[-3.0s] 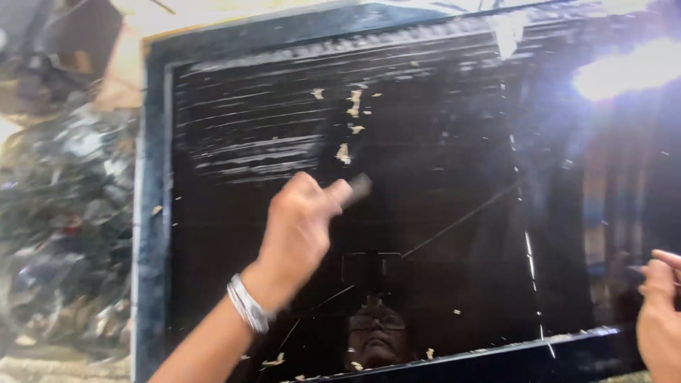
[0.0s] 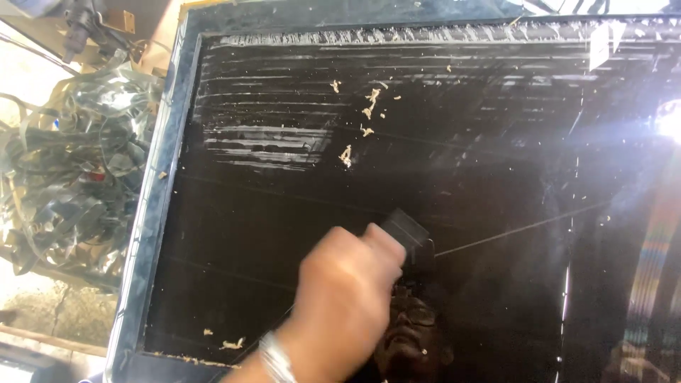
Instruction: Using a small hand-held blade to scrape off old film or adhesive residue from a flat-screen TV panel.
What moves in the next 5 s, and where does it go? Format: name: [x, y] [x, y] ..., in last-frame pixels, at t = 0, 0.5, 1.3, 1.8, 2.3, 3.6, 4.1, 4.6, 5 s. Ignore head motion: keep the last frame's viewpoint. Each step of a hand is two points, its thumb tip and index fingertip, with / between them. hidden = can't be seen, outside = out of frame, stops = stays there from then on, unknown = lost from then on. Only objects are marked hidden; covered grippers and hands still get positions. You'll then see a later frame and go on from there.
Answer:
grey snap-off cutter blade: [406, 232] [367, 224] [400, 290] [436, 352] [455, 172] [404, 250] [444, 194] [451, 185] [415, 218]
left hand: [373, 270]/[390, 250] [352, 262]/[361, 236] [343, 261]/[372, 274] [406, 341]/[416, 344] outside/[425, 339] [334, 241]/[330, 185] stops

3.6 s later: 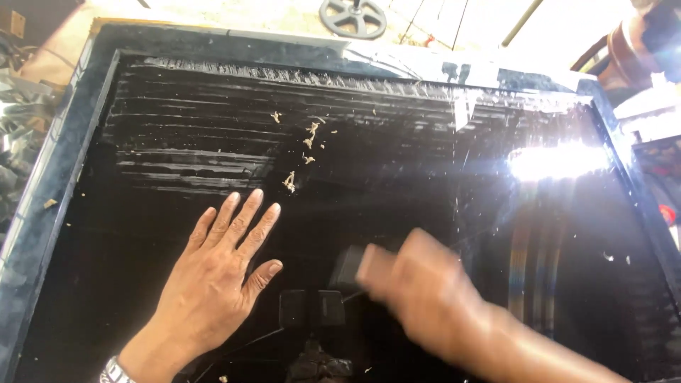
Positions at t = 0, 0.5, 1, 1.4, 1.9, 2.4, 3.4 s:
grey snap-off cutter blade: [351, 266] [382, 211] [386, 205] [359, 235] [378, 205] [362, 236] [327, 305]
right hand: [393, 260]/[381, 258] [399, 228]/[381, 213] [397, 216]/[391, 194] [397, 245]/[361, 233] [385, 235]/[365, 217] [376, 308]/[352, 293] [364, 291]/[367, 290]

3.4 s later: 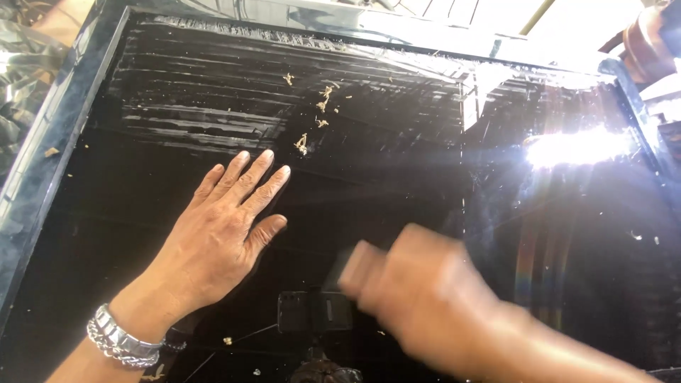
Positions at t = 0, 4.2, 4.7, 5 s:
grey snap-off cutter blade: [340, 271] hidden [462, 318] [449, 337]
yellow plastic blade case: hidden outside [479, 286] [460, 297]
left hand: [284, 227]/[287, 174] [520, 236]/[522, 241] [474, 284]/[470, 259] [465, 294]/[464, 283]
right hand: [381, 257]/[384, 257] outside [462, 302]/[491, 284] [440, 308]/[471, 290]

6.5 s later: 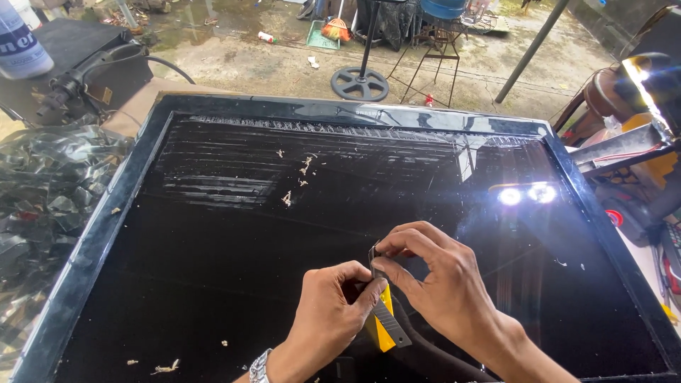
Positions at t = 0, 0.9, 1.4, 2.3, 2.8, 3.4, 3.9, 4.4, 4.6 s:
yellow plastic blade case: [384, 322] [381, 318] [380, 320] [376, 321] [375, 320] [374, 319] [366, 318] stops
left hand: [387, 289]/[385, 289] [385, 290]/[383, 295] [388, 291]/[381, 297] stops
right hand: [376, 265]/[379, 251] [380, 280]/[390, 261] [376, 281]/[387, 262] [377, 279]/[386, 267] [375, 280]/[384, 269] [373, 277]/[386, 268] [389, 282]/[400, 275] [389, 279]/[398, 271] [388, 275]/[398, 268]

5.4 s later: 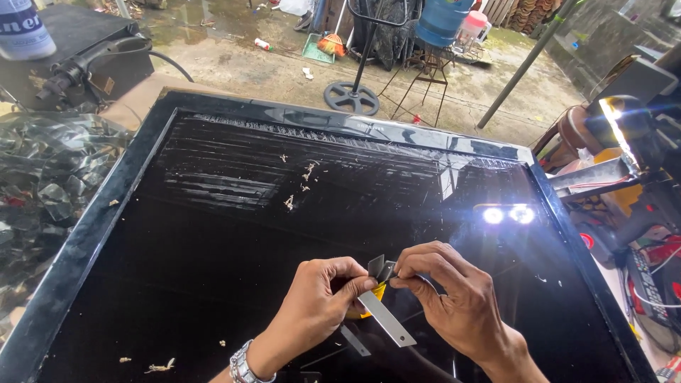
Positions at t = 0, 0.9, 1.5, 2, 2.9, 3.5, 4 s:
grey snap-off cutter blade: [385, 318] [375, 326] [367, 296] [400, 265] hidden hidden hidden
yellow plastic blade case: [371, 300] [368, 281] [348, 258] [355, 276] [368, 279] [580, 279] hidden
grey snap-off cutter blade: [387, 270] [386, 261] hidden hidden hidden [398, 303] hidden
left hand: [380, 284]/[377, 293] [375, 295]/[380, 279] [356, 270]/[355, 248] [365, 285]/[363, 281] [377, 291]/[378, 279] [407, 324]/[423, 280] unknown
right hand: [391, 280]/[401, 274] [393, 258]/[402, 247] [390, 314]/[380, 315] [437, 262]/[432, 252] [397, 275]/[388, 258] [594, 305]/[587, 296] [653, 310]/[652, 301]

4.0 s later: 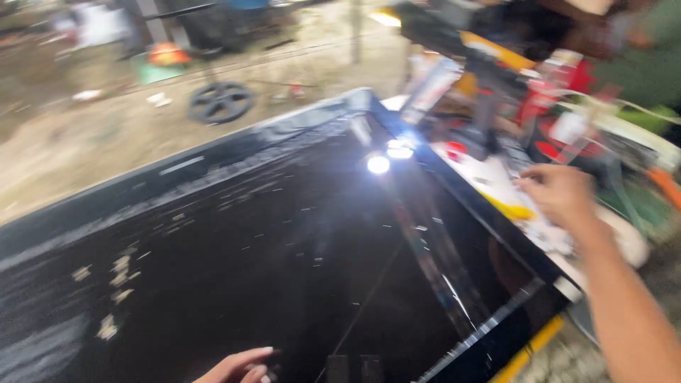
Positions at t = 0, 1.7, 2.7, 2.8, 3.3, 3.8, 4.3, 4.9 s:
grey snap-off cutter blade: hidden hidden [46, 274] [43, 262] [26, 338] [34, 267] outside outside
right hand: [512, 187]/[510, 176] [411, 152]/[401, 149] [64, 267]/[55, 266] [61, 254]/[48, 251] [44, 320]/[35, 328] [53, 259]/[42, 259] outside outside

